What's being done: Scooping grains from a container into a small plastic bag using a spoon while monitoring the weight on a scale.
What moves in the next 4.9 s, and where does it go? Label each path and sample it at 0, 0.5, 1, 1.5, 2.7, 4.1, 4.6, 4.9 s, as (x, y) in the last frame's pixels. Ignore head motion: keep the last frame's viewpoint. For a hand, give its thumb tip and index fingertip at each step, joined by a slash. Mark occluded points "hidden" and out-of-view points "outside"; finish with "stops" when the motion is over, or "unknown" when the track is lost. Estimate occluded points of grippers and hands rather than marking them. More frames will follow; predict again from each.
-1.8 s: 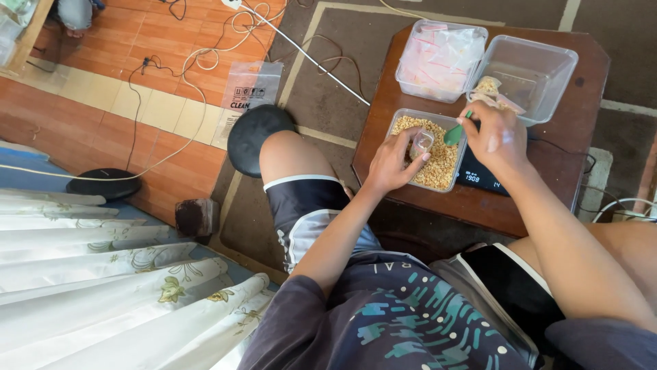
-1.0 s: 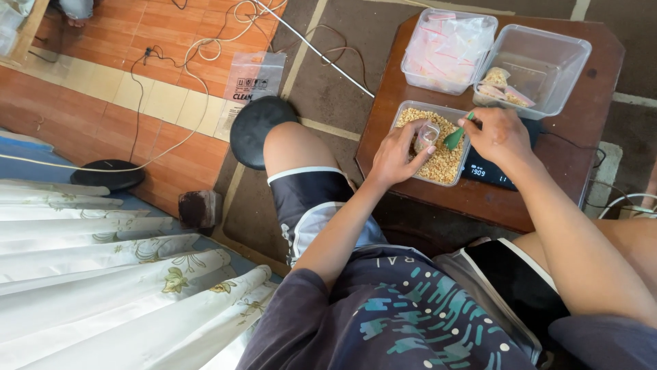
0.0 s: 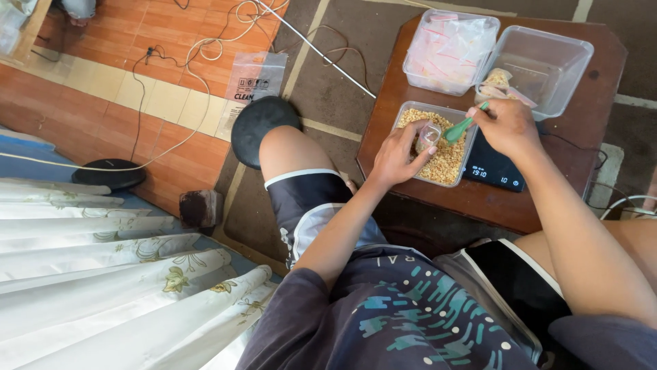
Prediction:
green plastic spoon: (463, 125) (459, 112) (470, 104) (455, 134) (466, 114) (470, 102) (455, 135) (459, 133)
right hand: (471, 109)/(471, 124) (476, 95)/(469, 99) (482, 94)/(477, 91) (464, 122)/(467, 132) (485, 100)/(476, 108) (486, 89)/(480, 95) (466, 119)/(469, 132) (471, 116)/(471, 128)

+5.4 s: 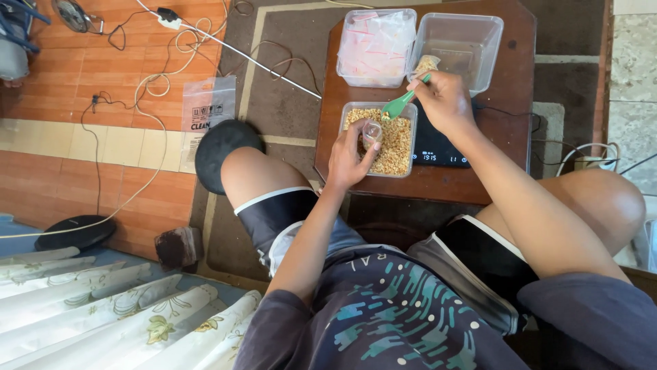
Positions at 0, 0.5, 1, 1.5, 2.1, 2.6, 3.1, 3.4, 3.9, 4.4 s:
green plastic spoon: (403, 101) (384, 113) (402, 112) (396, 127) (404, 110) (388, 107) (383, 111) (400, 100) (397, 126) (399, 126)
right hand: (416, 83)/(408, 92) (392, 100)/(389, 98) (407, 100)/(408, 100) (403, 111)/(410, 124) (413, 92)/(411, 101) (399, 91)/(393, 95) (394, 96)/(389, 95) (409, 86)/(404, 88) (403, 114)/(409, 126) (406, 112)/(410, 121)

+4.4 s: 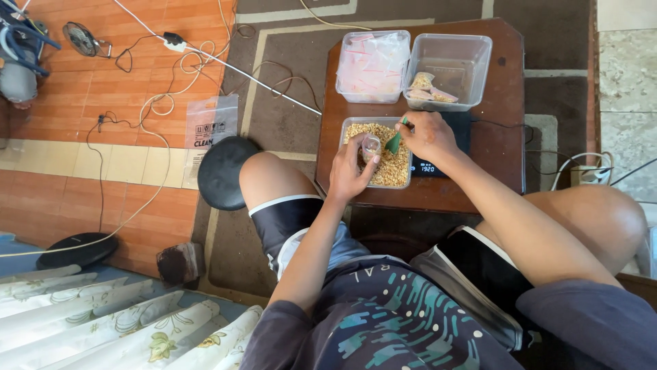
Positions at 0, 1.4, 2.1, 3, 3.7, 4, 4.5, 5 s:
green plastic spoon: (396, 139) (385, 122) (398, 121) (399, 135) (397, 134) (397, 116) (379, 128) (399, 133)
right hand: (403, 125)/(407, 134) (395, 109)/(391, 110) (403, 111)/(402, 114) (406, 124)/(407, 132) (401, 122)/(400, 132) (409, 101)/(401, 114) (386, 117)/(381, 118) (405, 124)/(407, 129)

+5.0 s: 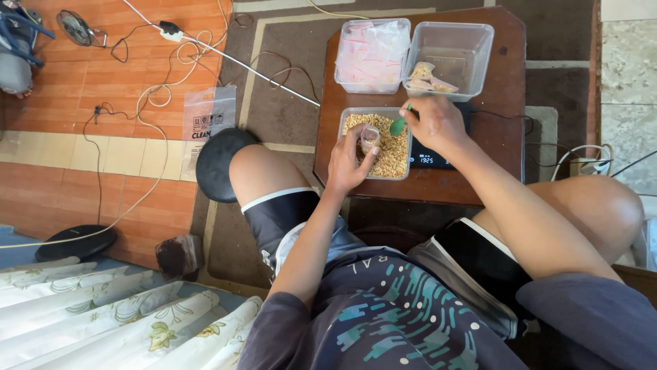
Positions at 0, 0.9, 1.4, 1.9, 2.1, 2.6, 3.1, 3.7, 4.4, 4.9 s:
green plastic spoon: (399, 123) (400, 130) (400, 106) (387, 110) (401, 102) (397, 119) (401, 116) (403, 118) (383, 119) (399, 114)
right hand: (405, 114)/(407, 119) (405, 117)/(404, 126) (411, 91)/(403, 103) (396, 100)/(390, 102) (408, 93)/(404, 94) (400, 115)/(403, 118) (401, 117)/(410, 123) (412, 107)/(409, 116) (391, 106)/(385, 111) (401, 115)/(403, 118)

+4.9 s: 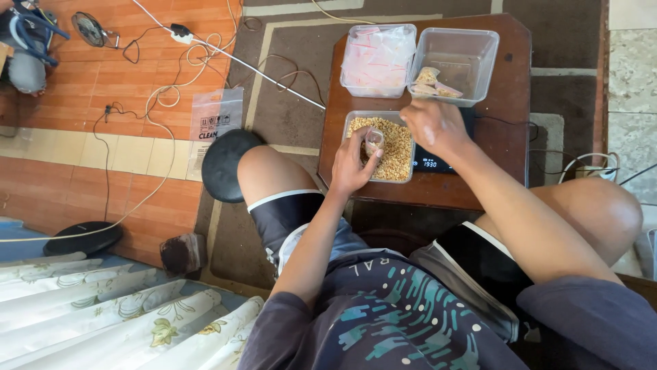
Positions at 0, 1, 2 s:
right hand: (405, 118)/(407, 121) (407, 118)/(416, 128) (403, 104)/(394, 107)

